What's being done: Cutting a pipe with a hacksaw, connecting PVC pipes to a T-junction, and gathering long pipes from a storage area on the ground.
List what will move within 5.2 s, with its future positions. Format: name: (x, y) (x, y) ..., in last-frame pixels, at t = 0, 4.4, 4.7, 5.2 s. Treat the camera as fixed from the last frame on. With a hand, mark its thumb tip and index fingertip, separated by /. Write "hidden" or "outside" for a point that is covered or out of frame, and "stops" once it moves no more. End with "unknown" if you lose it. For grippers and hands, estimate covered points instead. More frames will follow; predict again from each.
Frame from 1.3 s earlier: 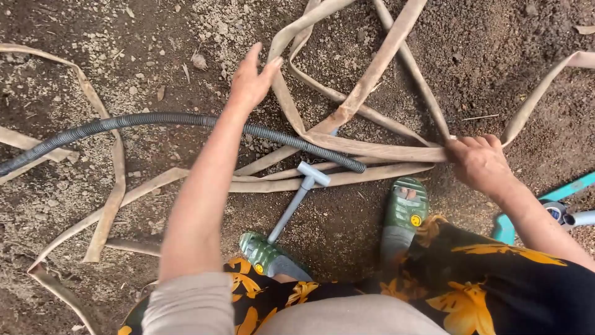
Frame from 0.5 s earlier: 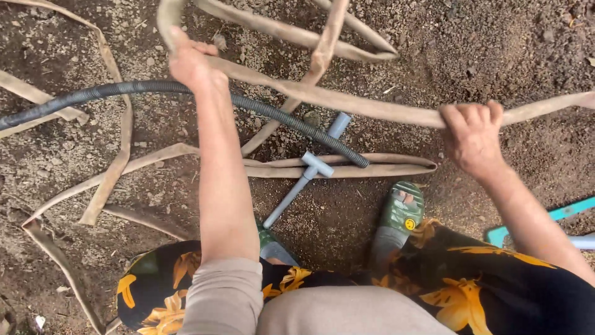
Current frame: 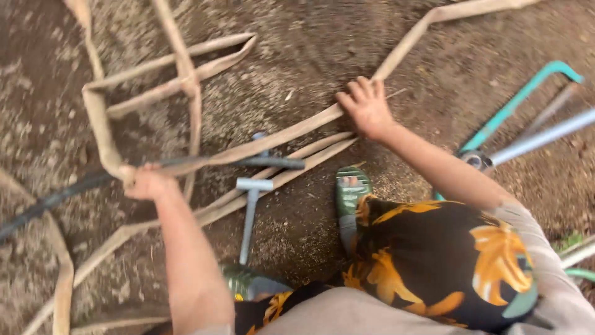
long flat beige hose: (218, 158) (148, 134) (151, 96) (136, 101)
teal hacksaw: (516, 107) (344, 114) (78, 194) (102, 182)
left hand: (123, 186)/(135, 177) (123, 117)/(137, 149) (123, 79)/(140, 116) (111, 81)/(131, 117)
right hand: (348, 104)/(340, 96) (390, 163)/(383, 162) (219, 240)/(206, 235) (244, 243)/(236, 239)

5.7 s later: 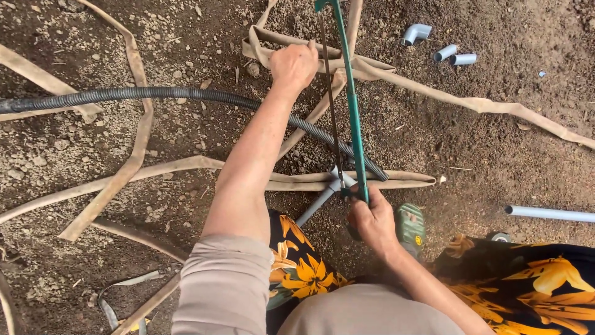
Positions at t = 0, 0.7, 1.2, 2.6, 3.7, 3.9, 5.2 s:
teal hacksaw: (351, 93) (346, 84) (342, 77) (334, 97) (339, 79) (341, 89) (338, 73)
right hand: (358, 201)/(351, 198) (354, 188)/(346, 184) (349, 177)/(342, 172) (347, 200)/(339, 193) (345, 168)/(339, 163) (349, 186)/(343, 181) (350, 175)/(341, 172)

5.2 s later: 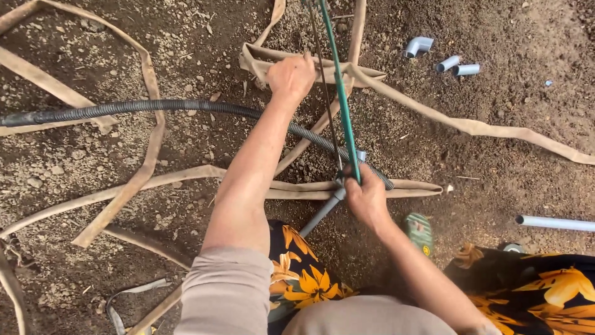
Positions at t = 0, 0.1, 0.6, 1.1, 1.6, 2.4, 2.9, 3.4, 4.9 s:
teal hacksaw: (340, 84) (342, 75) (339, 70) (337, 68) (337, 74) (338, 101) stops
right hand: (353, 183)/(344, 180) (351, 164)/(342, 160) (345, 155)/(336, 151) (344, 148)/(337, 143) (345, 158)/(335, 154) (351, 196)/(343, 194) (348, 202)/(337, 197) (349, 206)/(341, 200) (349, 199)/(338, 196)

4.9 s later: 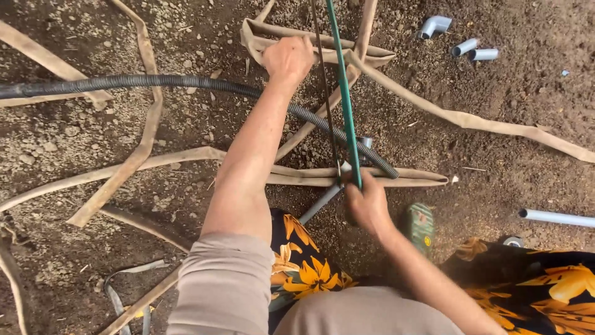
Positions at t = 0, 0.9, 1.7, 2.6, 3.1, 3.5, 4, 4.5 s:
teal hacksaw: (344, 86) (331, 67) (344, 90) (338, 73) (334, 73) (333, 74) (334, 77) (336, 79)
right hand: (352, 187)/(341, 183) (344, 156)/(335, 153) (353, 187)/(344, 183) (344, 160)/(334, 156) (341, 158)/(332, 154) (339, 155)/(331, 152) (342, 158)/(333, 155) (347, 163)/(336, 161)

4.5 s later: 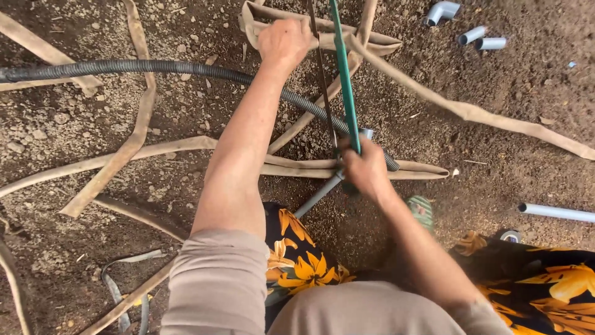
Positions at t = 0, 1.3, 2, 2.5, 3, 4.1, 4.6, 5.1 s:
long flat beige hose: (311, 41) (309, 40) (310, 35) (308, 39) (309, 41) (282, 38) (240, 58) (198, 79)
teal hacksaw: (343, 65) (346, 82) (342, 78) (339, 75) (340, 74) (375, 67) (417, 64) (383, 70)
left hand: (308, 17)/(298, 45) (302, 14)/(295, 41) (305, 12)/(298, 39) (305, 20)/(294, 44) (305, 16)/(297, 47) (279, 8)/(271, 40) unknown
right hand: (352, 155)/(340, 153) (352, 177)/(341, 172) (349, 166)/(342, 164) (344, 166)/(338, 165) (346, 163)/(340, 162) (394, 126)/(388, 118) (435, 111)/(439, 113) (372, 124)/(377, 117)

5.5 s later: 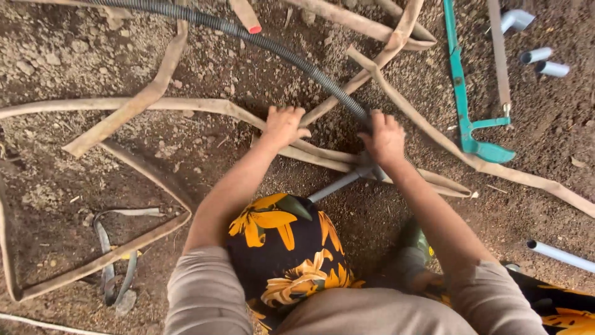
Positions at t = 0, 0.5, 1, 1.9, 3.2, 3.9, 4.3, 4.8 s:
long flat beige hose: (321, 110) (295, 105) (147, 186) (183, 183) (84, 228) stops
cut length of flat beige hose: (483, 167) (483, 167) (483, 167) (483, 167) (483, 167) (483, 167) (483, 167) (457, 165)
dark gray corrugated hose: (260, 41) outside outside (147, 54) (288, 77) (173, 75) (146, 58) (238, 70)
left hand: (308, 133)/(301, 116) (268, 143)/(262, 127) (80, 285)/(77, 268) (188, 202)/(192, 192) (241, 89)/(240, 88) (191, 71)/(191, 70) (257, 85)/(241, 65) (253, 89)/(244, 67)
right hand: (362, 139)/(373, 115) (396, 100)/(408, 81) (410, 38)/(426, 24) (352, 129)/(357, 113) (355, 130)/(358, 122) (290, 99)/(288, 81) (340, 78)/(349, 57) (353, 89)/(354, 72)

